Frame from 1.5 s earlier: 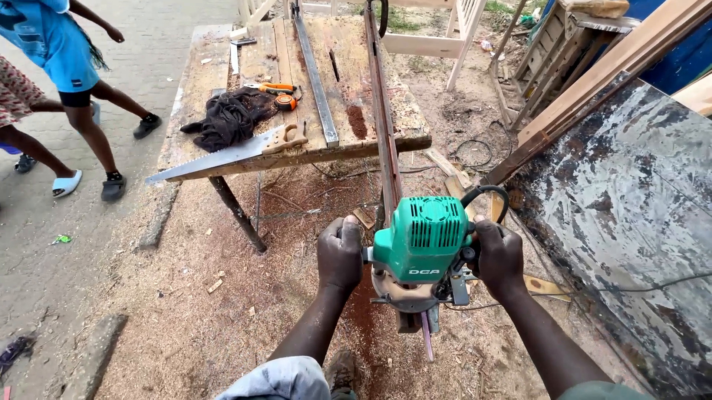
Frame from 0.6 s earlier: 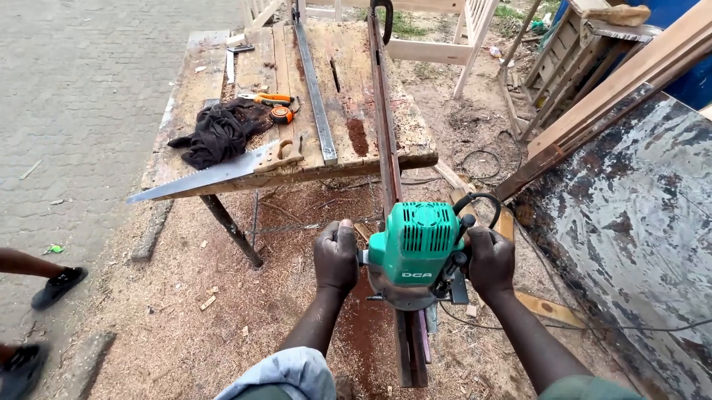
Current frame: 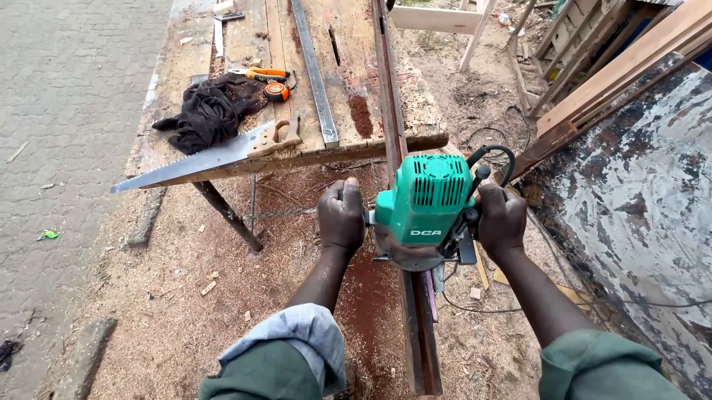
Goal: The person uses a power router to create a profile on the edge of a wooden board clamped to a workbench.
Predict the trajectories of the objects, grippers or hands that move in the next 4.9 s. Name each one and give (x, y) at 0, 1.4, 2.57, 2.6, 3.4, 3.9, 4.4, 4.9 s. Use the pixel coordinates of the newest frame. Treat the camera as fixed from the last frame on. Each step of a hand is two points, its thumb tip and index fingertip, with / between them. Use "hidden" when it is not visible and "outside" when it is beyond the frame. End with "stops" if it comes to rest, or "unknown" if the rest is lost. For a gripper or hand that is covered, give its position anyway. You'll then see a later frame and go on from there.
green DCA power router: (426, 209) (455, 359) (426, 230) (427, 226) (442, 302) (456, 393) (449, 351) (422, 187)
left hand: (350, 180)/(354, 205) (346, 310)/(356, 340) (350, 201)/(358, 224) (351, 197)/(358, 220) (349, 260)/(359, 284) (347, 350)/(361, 372) (357, 314)/(364, 337) (351, 160)/(358, 183)
right hand: (483, 187)/(474, 205) (534, 314)/(517, 346) (486, 204)/(478, 226) (485, 199)/(477, 222) (515, 270)/(500, 291) (544, 348)/(525, 372) (530, 313)/(515, 340) (478, 163)/(470, 185)

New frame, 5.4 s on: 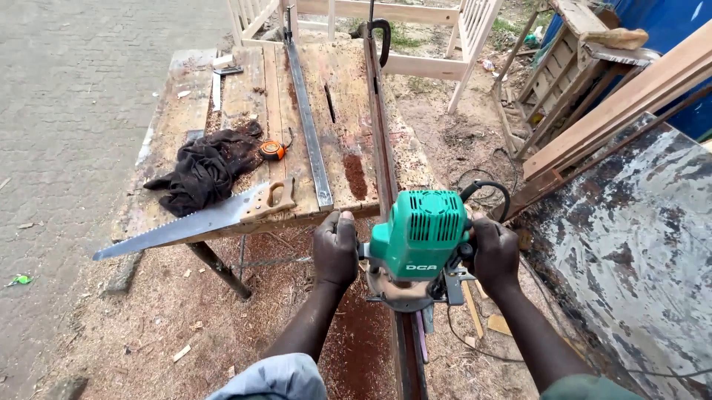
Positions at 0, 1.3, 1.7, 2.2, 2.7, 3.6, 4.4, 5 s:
green DCA power router: (421, 246) (407, 187) (404, 163) (400, 139) (397, 117) (404, 150) (418, 242) (412, 216)
left hand: (346, 215)/(353, 238) (349, 165)/(355, 181) (349, 142)/(355, 158) (347, 120)/(353, 134) (348, 102)/(353, 116) (351, 128)/(356, 145) (349, 213)/(352, 232) (347, 191)/(353, 208)
right hand: (477, 222)/(467, 241) (454, 164)/(448, 180) (450, 142)/(445, 158) (442, 119)/(438, 138) (434, 99)/(429, 117) (445, 133)/(439, 149) (471, 212)/(463, 239) (460, 196)/(452, 211)

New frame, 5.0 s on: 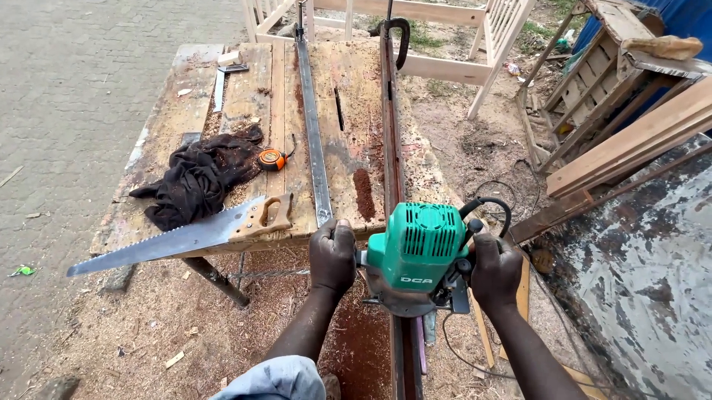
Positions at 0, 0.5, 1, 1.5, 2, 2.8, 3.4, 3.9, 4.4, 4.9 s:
green DCA power router: (418, 257) (420, 221) (417, 191) (415, 169) (415, 152) (423, 227) (432, 332) (420, 252) (415, 189) (410, 169)
left hand: (341, 224)/(349, 243) (349, 191)/(356, 208) (351, 164)/(357, 183) (354, 144)/(360, 161) (356, 129)/(359, 145) (349, 191)/(358, 210) (347, 292)/(349, 315) (348, 220)/(353, 240) (354, 164)/(360, 180) (345, 140)/(350, 156)
right hand: (479, 236)/(468, 252) (479, 200)/(470, 216) (472, 171)/(462, 189) (470, 151)/(461, 169) (465, 135)/(458, 154) (483, 204)/(472, 223) (506, 302)/(492, 327) (481, 232)/(471, 247) (466, 170)/(459, 191) (468, 151)/(461, 171)

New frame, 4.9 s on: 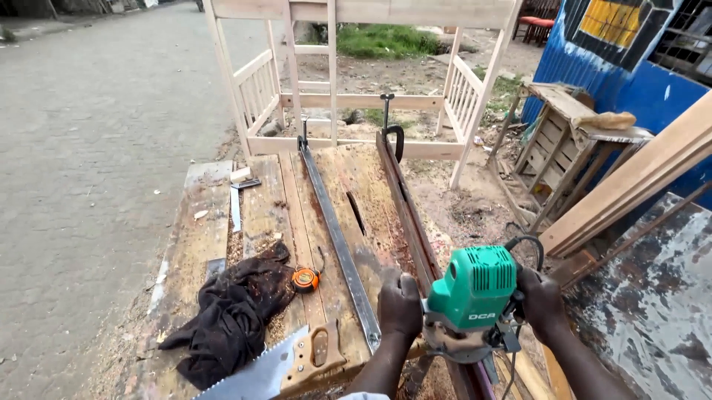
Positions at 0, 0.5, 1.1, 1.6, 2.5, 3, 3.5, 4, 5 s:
green DCA power router: (474, 298) (468, 284) (447, 242) (425, 202) (407, 154) (406, 142) (419, 164) (451, 233) (437, 223)
left hand: (406, 277)/(412, 291) (403, 261)/(409, 280) (392, 223)/(401, 242) (379, 187)/(384, 199) (368, 145)/(371, 155) (369, 132)/(371, 141) (377, 151)/(381, 163) (393, 217)/(396, 233) (390, 205)/(397, 220)
right hand: (523, 271)/(522, 292) (519, 251)/(507, 275) (493, 215)/(490, 235) (462, 181)/(458, 194) (437, 140)/(434, 150) (431, 131)/(430, 141) (447, 150)/(445, 161) (490, 208)/(489, 228) (475, 199)/(471, 215)

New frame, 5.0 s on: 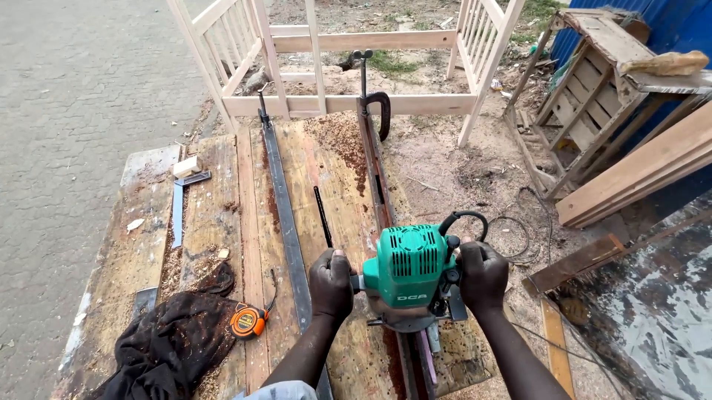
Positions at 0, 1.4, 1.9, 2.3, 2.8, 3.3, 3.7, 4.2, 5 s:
green DCA power router: (408, 276) (389, 183) (387, 156) (386, 146) (397, 186) (427, 337) (427, 359) (419, 309) (398, 210)
left hand: (341, 251)/(352, 269) (330, 167)/(338, 182) (331, 144)/(338, 157) (332, 134)/(339, 146) (335, 170)/(343, 185) (341, 309)/(349, 333) (345, 334)/(355, 355) (341, 286)/(353, 305) (336, 193)/(344, 210)
right hand: (466, 239)/(459, 260) (434, 154)/(429, 173) (426, 133)/(422, 149) (424, 125)/(422, 140) (440, 165)/(437, 180) (496, 298)/(491, 332) (496, 319)/(491, 350) (484, 274)/(470, 291) (445, 184)/(440, 200)

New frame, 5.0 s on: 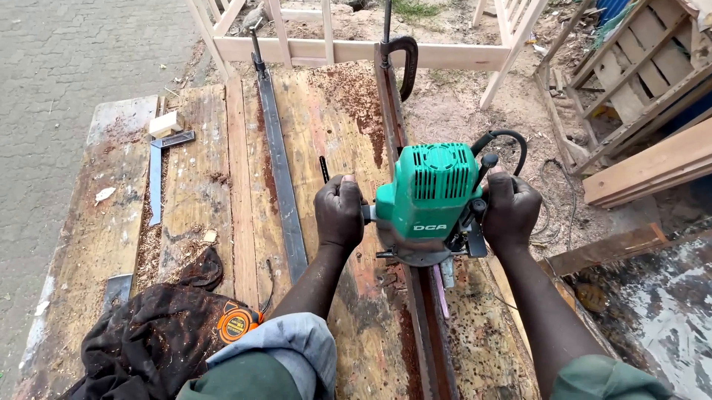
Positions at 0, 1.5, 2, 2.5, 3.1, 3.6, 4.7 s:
green DCA power router: (429, 203) (440, 216) outside (477, 362) (418, 158) (406, 97) (403, 57)
left hand: (348, 177)/(357, 199) (350, 186)/(358, 209) outside (370, 334)/(378, 353) (344, 134)/(351, 156) (343, 76)/(350, 98) (344, 37)/(352, 57)
right hand: (496, 173)/(486, 193) (509, 182)/(498, 204) unknown

